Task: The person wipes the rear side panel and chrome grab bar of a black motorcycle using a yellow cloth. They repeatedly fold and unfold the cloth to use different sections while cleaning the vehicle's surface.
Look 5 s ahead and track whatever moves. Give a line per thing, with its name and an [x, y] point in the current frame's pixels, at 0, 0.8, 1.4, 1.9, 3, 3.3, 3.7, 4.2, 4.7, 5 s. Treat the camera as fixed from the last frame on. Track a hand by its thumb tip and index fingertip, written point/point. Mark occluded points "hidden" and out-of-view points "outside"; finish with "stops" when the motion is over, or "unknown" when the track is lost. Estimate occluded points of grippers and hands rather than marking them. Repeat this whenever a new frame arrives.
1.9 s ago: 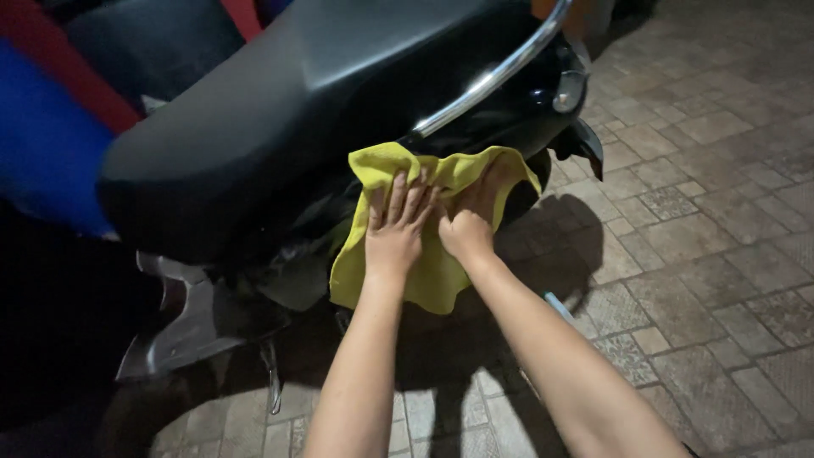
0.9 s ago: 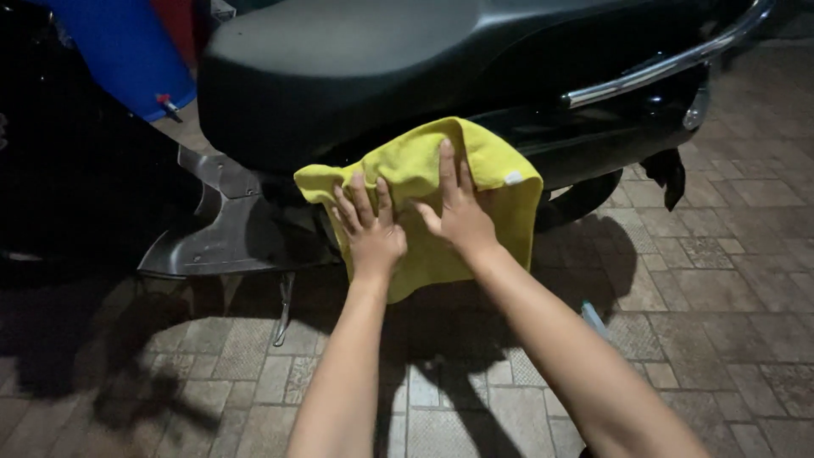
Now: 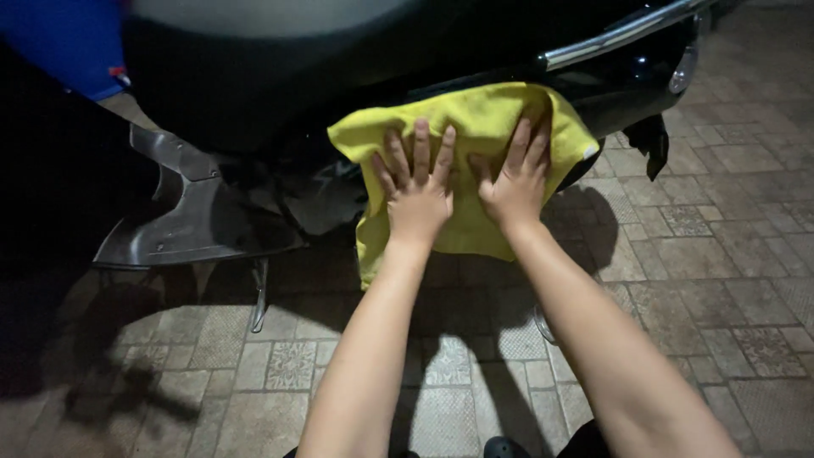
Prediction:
yellow microfiber cloth: [466, 172] [373, 175] [443, 163] [421, 183] [363, 180] [390, 158] [426, 161] [408, 190] [338, 214] [340, 226]
left hand: [454, 169]/[455, 130] [362, 189]/[321, 142] [432, 163]/[393, 114] [402, 192]/[376, 148] [332, 176]/[279, 141] [377, 158]/[330, 112] [425, 151]/[395, 105] [407, 187]/[385, 153] [331, 217]/[290, 188] [333, 219]/[288, 201]
right hand: [473, 156]/[525, 112] [360, 175]/[362, 121] [456, 149]/[487, 93] [439, 179]/[463, 126] [352, 162]/[361, 100] [389, 145]/[417, 83] [427, 141]/[456, 83] [411, 178]/[439, 134] [340, 230]/[320, 205] [347, 234]/[330, 211]

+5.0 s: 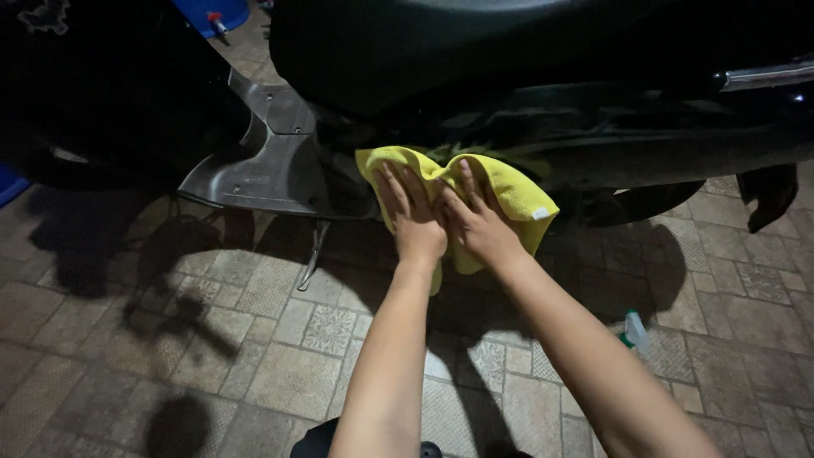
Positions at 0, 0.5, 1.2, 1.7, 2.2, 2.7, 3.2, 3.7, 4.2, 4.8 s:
yellow microfiber cloth: [448, 204] [466, 182] [503, 171] [462, 181] [511, 163] [577, 160] [530, 179] [530, 181] [511, 192] [516, 193]
left hand: [442, 196]/[407, 168] [460, 171]/[416, 143] [494, 159]/[482, 117] [457, 171]/[423, 136] [497, 155]/[464, 111] [583, 164]/[570, 117] [512, 171]/[496, 125] [445, 150]/[436, 109] [423, 128]/[419, 114] [427, 142]/[424, 133]
right hand: [451, 214]/[441, 187] [460, 184]/[458, 149] [506, 155]/[536, 107] [459, 175]/[452, 137] [515, 150]/[520, 110] [587, 146]/[638, 100] [526, 170]/[595, 119] [607, 144]/[639, 97] [621, 144]/[625, 111] [632, 142]/[646, 116]

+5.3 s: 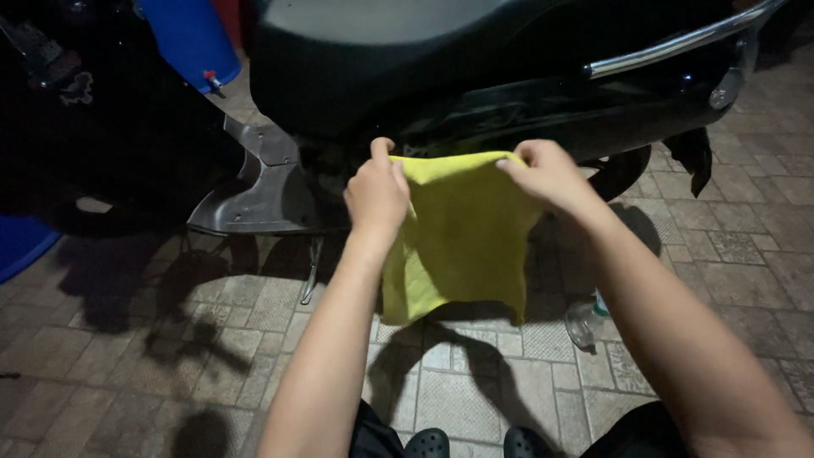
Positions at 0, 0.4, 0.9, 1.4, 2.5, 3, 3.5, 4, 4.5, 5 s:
yellow microfiber cloth: [458, 233] [463, 242] [465, 231] [433, 242] [464, 205] [470, 202] [473, 198] [477, 217] [471, 191] [468, 192]
left hand: [398, 165]/[391, 150] [480, 170]/[476, 172] [470, 174]/[469, 171] [423, 167]/[426, 165] [400, 168]/[418, 159] [399, 160]/[405, 142] [397, 169]/[425, 163] [439, 199]/[438, 144] [408, 176]/[370, 115] [408, 173]/[394, 143]
right hand: [502, 165]/[512, 172] [474, 154]/[479, 169] [491, 168]/[474, 133] [467, 206]/[471, 203] [515, 164]/[532, 152] [533, 155]/[528, 125] [537, 149]/[526, 135] [506, 217]/[492, 168] [537, 183]/[508, 164] [534, 131]/[530, 131]

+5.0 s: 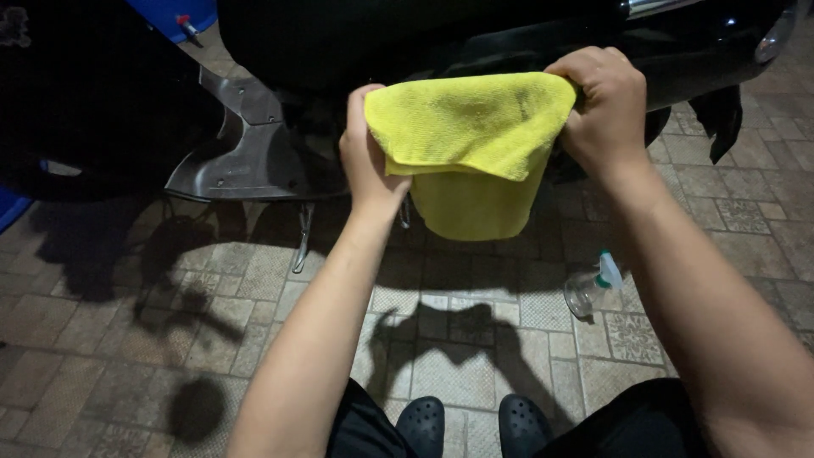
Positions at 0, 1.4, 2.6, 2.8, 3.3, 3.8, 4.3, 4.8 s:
yellow microfiber cloth: [471, 153] [472, 159] [457, 162] [457, 154] [461, 156] [464, 160] [482, 156] [474, 171]
left hand: [403, 131]/[388, 96] [415, 137]/[421, 115] [410, 121]/[405, 102] [412, 126]/[405, 99] [396, 130]/[403, 116] [391, 134]/[410, 113] [424, 152]/[420, 128] [424, 188]/[420, 168]
right hand: [547, 82]/[543, 82] [525, 124]/[520, 82] [513, 110]/[516, 97] [510, 129]/[514, 90] [529, 115]/[508, 104] [518, 113]/[529, 106] [534, 82]/[523, 56] [510, 177]/[497, 67]

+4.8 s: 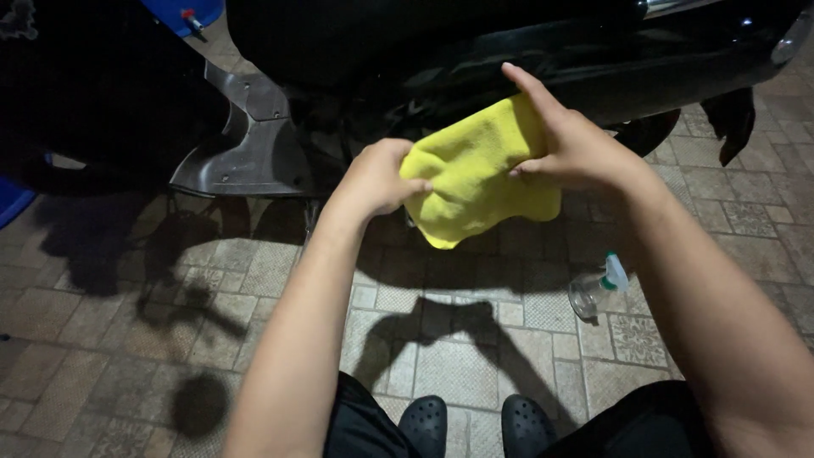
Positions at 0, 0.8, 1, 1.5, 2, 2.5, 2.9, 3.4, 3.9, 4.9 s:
yellow microfiber cloth: [480, 172] [478, 138] [483, 141] [482, 112] [472, 163] [452, 171] [463, 175] [468, 185] [470, 191] [480, 208]
left hand: [428, 188]/[425, 168] [411, 118]/[410, 97] [440, 148]/[424, 112] [422, 137]/[413, 121] [402, 150]/[395, 145] [428, 139]/[412, 141] [440, 147]/[442, 117] [447, 205]/[468, 169] [447, 193]/[453, 181] [464, 174]/[459, 189]
right hand: [516, 179]/[506, 67] [530, 116]/[529, 75] [528, 123]/[522, 96] [533, 126]/[533, 98] [580, 149]/[543, 151] [467, 233]/[457, 95] [498, 184]/[490, 156] [492, 204]/[486, 167] [466, 207]/[484, 182] [460, 240]/[469, 231]

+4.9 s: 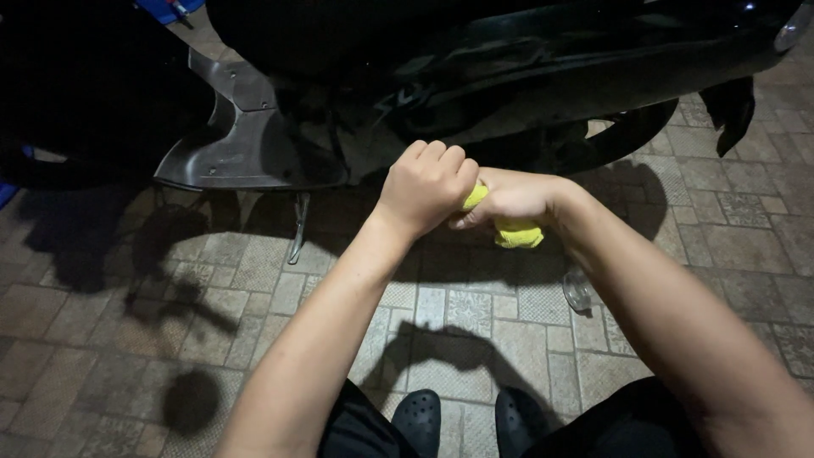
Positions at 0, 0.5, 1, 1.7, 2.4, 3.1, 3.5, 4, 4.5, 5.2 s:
yellow microfiber cloth: [477, 197] [445, 168] [438, 193] [470, 191] [473, 199] [470, 199] [463, 177] [480, 159] [500, 151] [478, 153]
left hand: [460, 163]/[454, 178] [427, 183]/[432, 169] [439, 220]/[437, 212] [447, 170]/[449, 177] [451, 168]/[453, 181] [450, 171]/[450, 183] [426, 152]/[427, 158] [427, 180]/[441, 130] [445, 170]/[459, 136] [413, 112]/[427, 98]
right hand: [456, 230]/[466, 221] [457, 198]/[447, 131] [449, 175]/[456, 170] [472, 209]/[466, 210] [469, 227]/[472, 221] [476, 225]/[470, 219] [456, 204]/[459, 158] [490, 167]/[491, 123] [518, 82]/[517, 78] [523, 57]/[497, 91]

